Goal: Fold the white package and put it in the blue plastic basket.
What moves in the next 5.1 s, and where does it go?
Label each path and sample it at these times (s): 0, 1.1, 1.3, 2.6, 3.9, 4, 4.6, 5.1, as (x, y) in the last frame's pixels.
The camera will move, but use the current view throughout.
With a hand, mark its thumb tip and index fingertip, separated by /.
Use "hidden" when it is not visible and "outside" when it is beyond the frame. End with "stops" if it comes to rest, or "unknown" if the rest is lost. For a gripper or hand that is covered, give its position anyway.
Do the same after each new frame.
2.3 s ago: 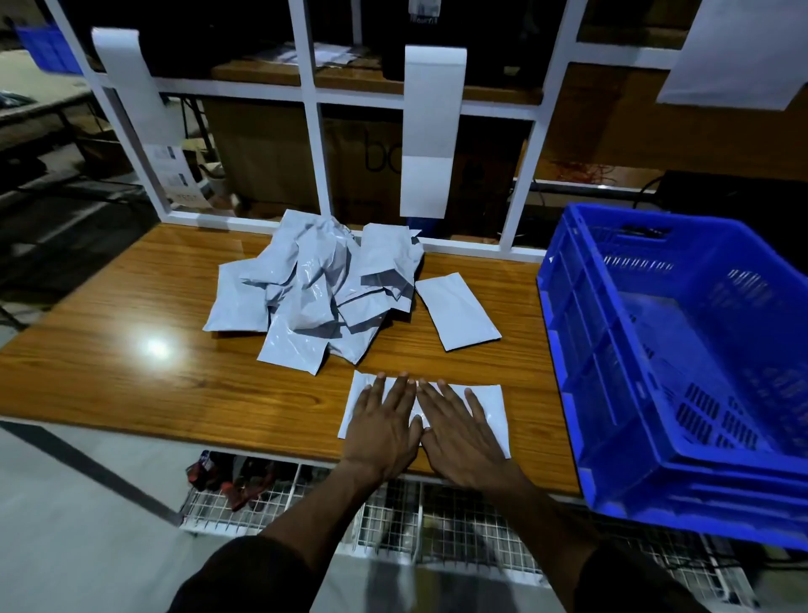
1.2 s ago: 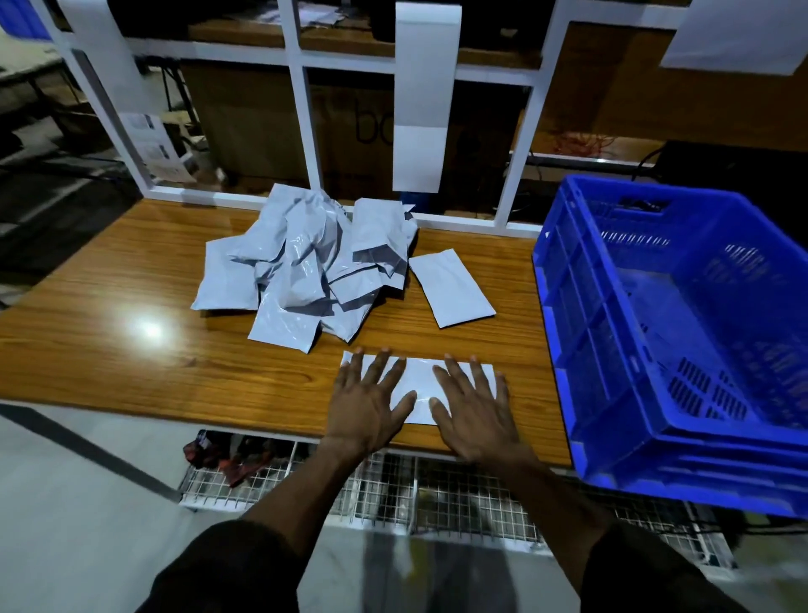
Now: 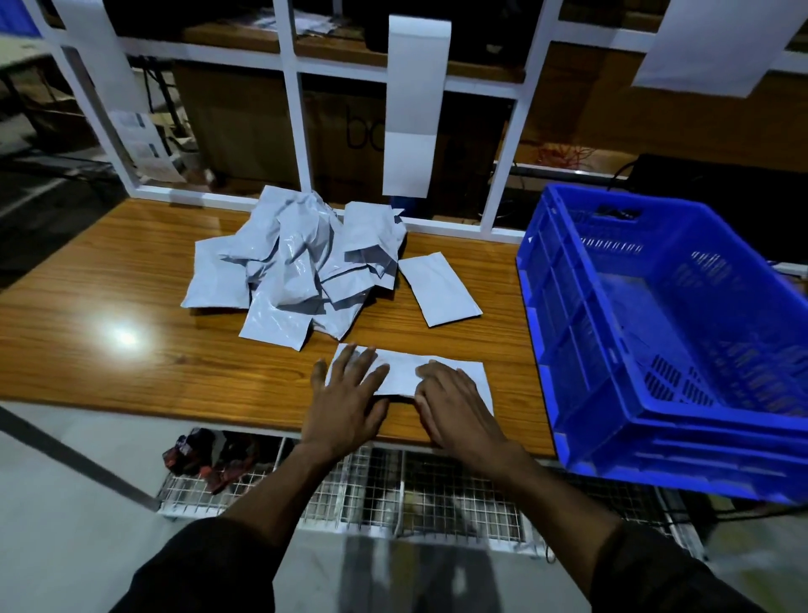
white plastic package: (412, 378) (599, 216) (684, 195) (596, 333) (606, 322) (607, 323) hidden hidden
left hand: (385, 402)/(382, 371) (464, 393)/(447, 351) (487, 393)/(472, 353) (488, 394)/(472, 373) (488, 395)/(472, 374) (487, 395)/(472, 374) (436, 394)/(429, 381) (369, 381)/(370, 365)
right hand: (421, 396)/(419, 392) (602, 212)/(588, 191) (687, 192)/(667, 172) (572, 304)/(576, 302) (577, 296)/(599, 306) (584, 289)/(595, 309) (516, 183)/(509, 185) (417, 321)/(429, 295)

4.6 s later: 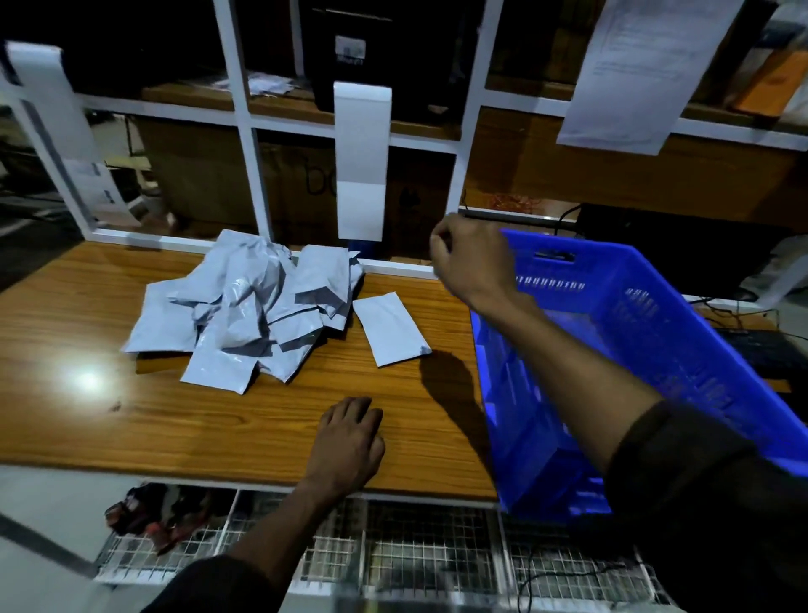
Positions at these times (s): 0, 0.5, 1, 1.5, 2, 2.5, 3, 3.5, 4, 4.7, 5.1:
small white package: (391, 329) (390, 327) (385, 370) (365, 436) stops
left hand: (379, 436)/(375, 422) (312, 424)/(315, 407) (314, 424)/(314, 409) (341, 422)/(339, 405) (359, 444)/(359, 404) (359, 444)/(358, 406) (347, 432)/(343, 403) (339, 438)/(340, 403) (341, 437)/(339, 400) (360, 438)/(360, 404) (359, 439)/(355, 400)
right hand: (437, 231)/(433, 233) (364, 361)/(378, 335) (368, 382)/(379, 365) (365, 435)/(368, 408) (370, 451)/(372, 422) (368, 455)/(372, 424) (363, 442)/(362, 409) (351, 452)/(354, 424) (367, 444)/(386, 406) (365, 445)/(368, 412) (366, 444)/(370, 411)

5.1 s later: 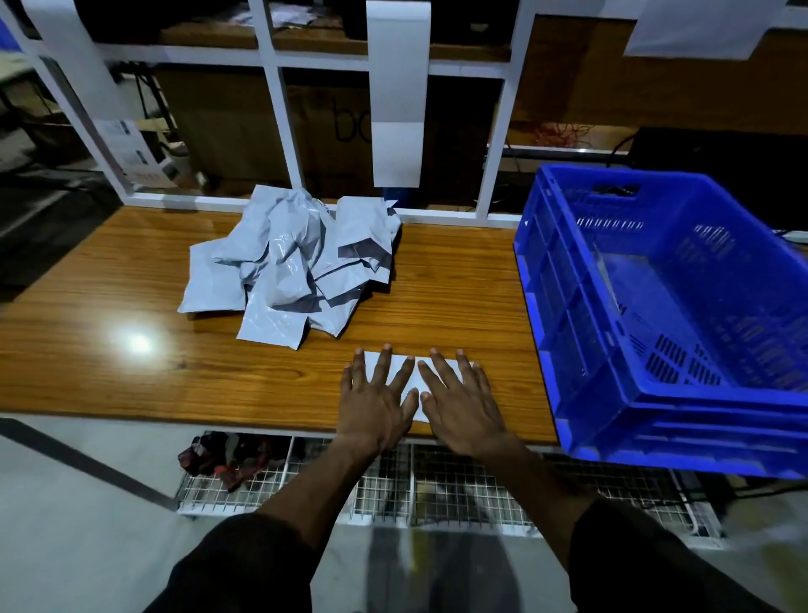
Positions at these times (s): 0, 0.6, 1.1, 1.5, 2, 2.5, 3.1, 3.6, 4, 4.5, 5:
small white package: (417, 388) (419, 389) (415, 388) (406, 374) (394, 352) (417, 372) (411, 381) stops
left hand: (418, 390)/(408, 353) (413, 388)/(403, 351) (410, 388)/(403, 352) (388, 410)/(393, 376) (376, 379)/(338, 329) (401, 394)/(394, 362) (413, 379)/(402, 348) (416, 383)/(406, 350) (404, 382)/(386, 351) (429, 377)/(416, 346) (406, 380)/(393, 350)
right hand: (425, 394)/(424, 363) (422, 399)/(427, 358) (419, 420)/(424, 377) (424, 394)/(421, 379) (418, 390)/(410, 382) (450, 357)/(429, 337) (421, 383)/(419, 356) (422, 385)/(416, 354) (431, 380)/(433, 349) (435, 388)/(431, 352) (418, 385)/(421, 350)

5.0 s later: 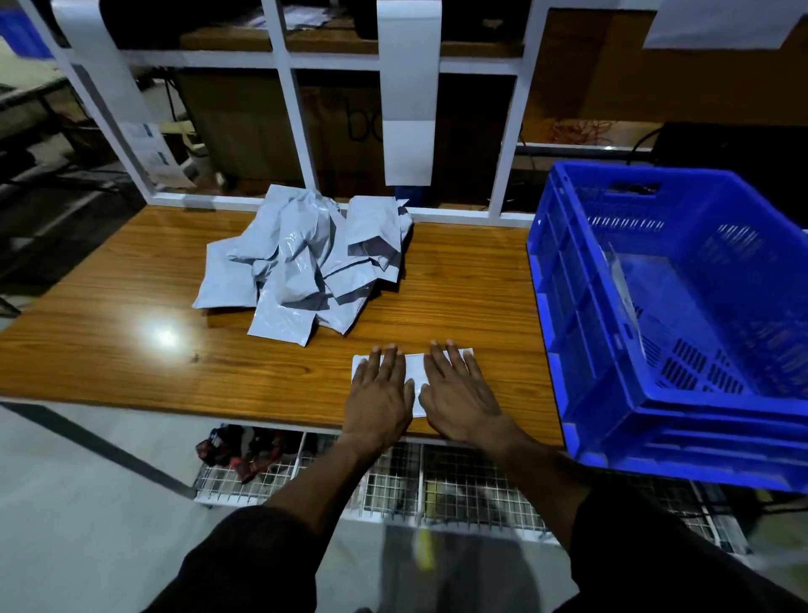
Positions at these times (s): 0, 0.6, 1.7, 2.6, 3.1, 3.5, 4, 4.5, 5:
small white package: (414, 384) (412, 385) (418, 371) (689, 152) (654, 306) (639, 313) (634, 310) (639, 297) (639, 297)
left hand: (410, 379)/(398, 349) (418, 384)/(396, 346) (388, 396)/(405, 362) (490, 380)/(475, 347) (489, 384)/(473, 365) (491, 382)/(475, 360) (491, 383)/(475, 360) (485, 384)/(472, 366) (364, 372)/(360, 358)
right hand: (423, 384)/(427, 349) (432, 384)/(438, 351) (440, 421)/(434, 416) (712, 159)/(691, 145) (660, 315)/(641, 309) (631, 336)/(626, 302) (627, 309)/(620, 317) (638, 258)/(648, 257) (430, 237)/(433, 231)

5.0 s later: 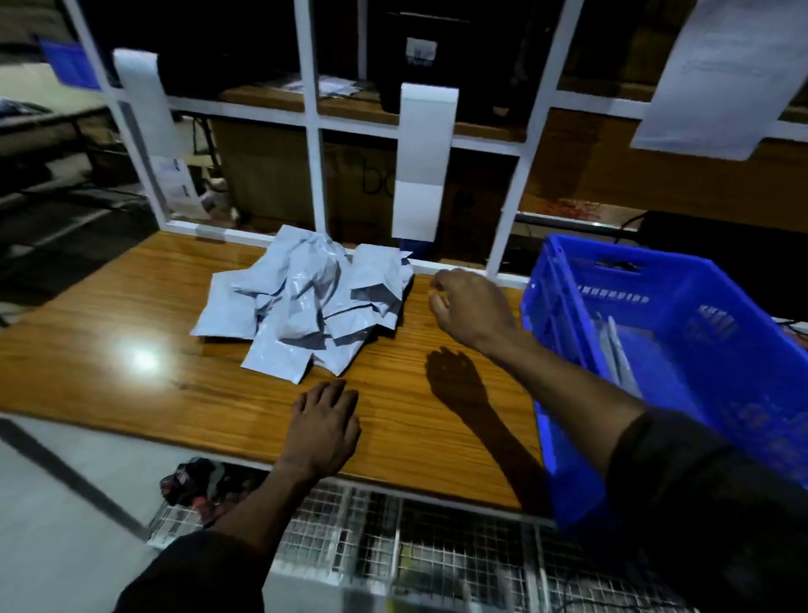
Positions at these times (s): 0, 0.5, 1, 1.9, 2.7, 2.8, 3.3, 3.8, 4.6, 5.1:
long white package: (376, 272) (373, 269) (389, 311) (407, 347) (410, 365) (411, 364) (414, 348) (406, 428) (400, 433) (395, 422)
crumpled white package: hidden hidden (420, 297) (439, 325) (439, 325) (439, 325) (439, 325) (439, 325) (447, 341) (440, 310)
left hand: (353, 417)/(350, 401) (342, 410)/(337, 393) (343, 411)/(337, 394) (349, 430)/(341, 410) (350, 429)/(340, 408) (351, 428)/(341, 409) (350, 431)/(342, 410) (362, 429)/(341, 376) (369, 436)/(360, 400) (369, 430)/(360, 405)
right hand: (432, 292)/(434, 286) (373, 306)/(369, 264) (385, 345)/(387, 317) (435, 390)/(434, 367) (443, 391)/(437, 380) (433, 385)/(446, 371) (438, 369)/(437, 346) (432, 422)/(424, 410) (431, 348)/(445, 358) (396, 420)/(402, 400)

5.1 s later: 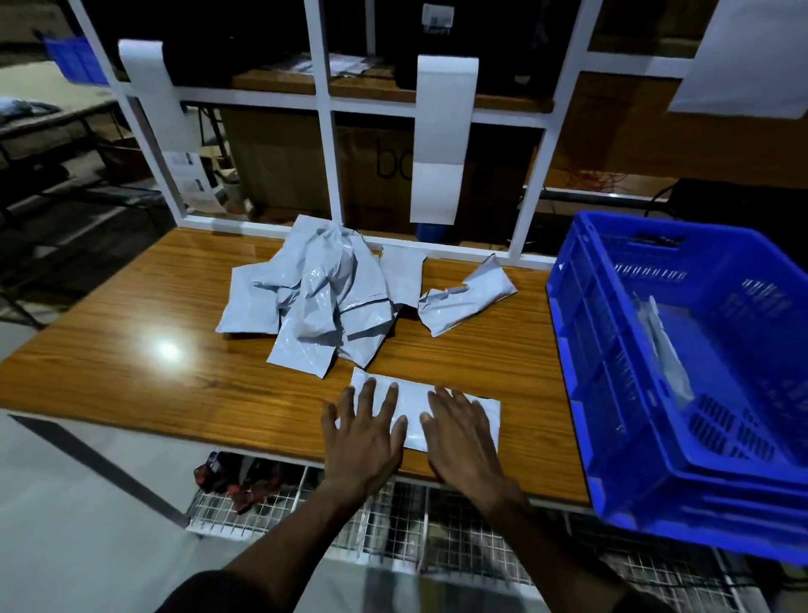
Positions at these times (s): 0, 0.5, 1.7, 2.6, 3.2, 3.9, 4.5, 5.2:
long white package: (424, 412) (426, 420) (429, 421) (430, 420) (440, 421) (438, 407) (433, 395) (452, 406)
left hand: (401, 422)/(389, 397) (405, 408)/(396, 383) (409, 411)/(407, 390) (415, 421)/(400, 379) (412, 424)/(407, 388) (425, 441)/(411, 388) (401, 407)/(374, 352) (406, 411)/(401, 403)
right hand: (428, 412)/(431, 391) (420, 415)/(420, 401) (425, 417)/(423, 394) (445, 425)/(451, 390) (426, 424)/(425, 390) (445, 429)/(452, 423) (446, 425)/(445, 426) (430, 401)/(432, 377)

